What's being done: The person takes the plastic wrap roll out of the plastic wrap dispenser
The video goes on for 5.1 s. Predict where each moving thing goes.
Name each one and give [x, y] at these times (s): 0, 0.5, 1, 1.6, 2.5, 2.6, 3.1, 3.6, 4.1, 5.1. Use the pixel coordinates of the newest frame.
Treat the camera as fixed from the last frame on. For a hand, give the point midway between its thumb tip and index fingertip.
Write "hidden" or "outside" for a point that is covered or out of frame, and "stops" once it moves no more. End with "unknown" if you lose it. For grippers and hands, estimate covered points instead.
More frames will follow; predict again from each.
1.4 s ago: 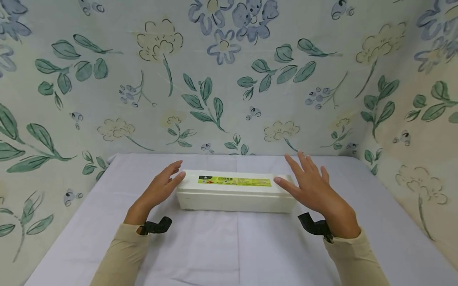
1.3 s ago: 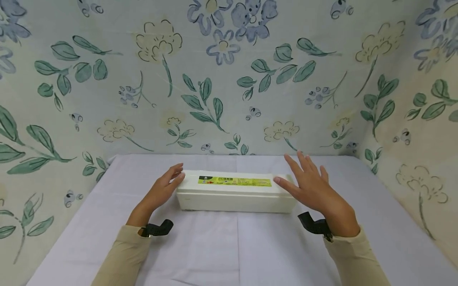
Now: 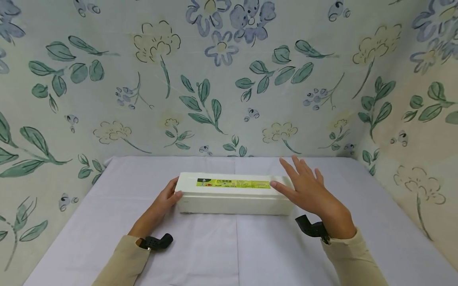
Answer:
left hand: [186, 183] [189, 187] [191, 190] stops

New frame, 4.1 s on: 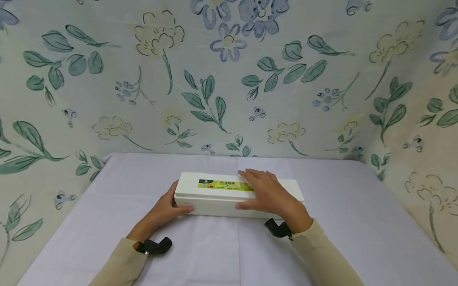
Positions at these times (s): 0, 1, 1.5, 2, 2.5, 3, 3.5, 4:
right hand: [241, 190] [248, 192] [249, 194] [248, 193] [248, 192] stops

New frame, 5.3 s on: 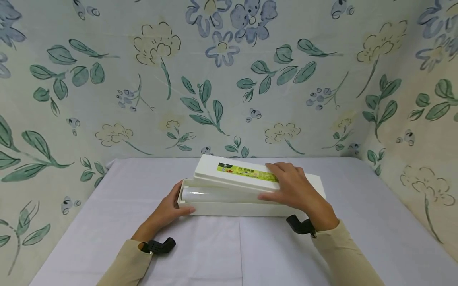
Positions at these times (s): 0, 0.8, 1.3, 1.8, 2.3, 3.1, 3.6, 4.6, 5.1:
white dispenser lid with green-yellow label: [259, 176] [276, 174] [286, 173] [294, 172] [305, 171] [314, 168] [318, 168] [329, 168] [335, 168]
right hand: [265, 181] [281, 179] [292, 178] [299, 177] [309, 176] [316, 171] [320, 171] [329, 171] [335, 171]

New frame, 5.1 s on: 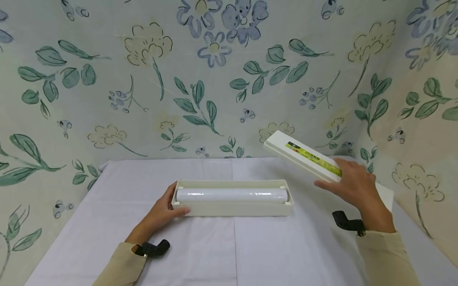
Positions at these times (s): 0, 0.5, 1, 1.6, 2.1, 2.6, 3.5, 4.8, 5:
white dispenser lid with green-yellow label: [328, 168] [331, 169] [334, 171] [337, 173] [338, 173] [340, 175] [344, 181] [349, 184] [350, 185]
right hand: [328, 170] [331, 173] [335, 176] [340, 178] [340, 179] [342, 180] [346, 185] [351, 189] [352, 190]

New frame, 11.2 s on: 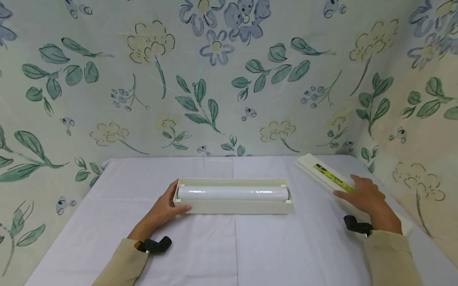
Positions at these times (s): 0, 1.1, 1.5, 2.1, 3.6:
right hand: [350, 186] [329, 175] [323, 173] [315, 174] [301, 177]

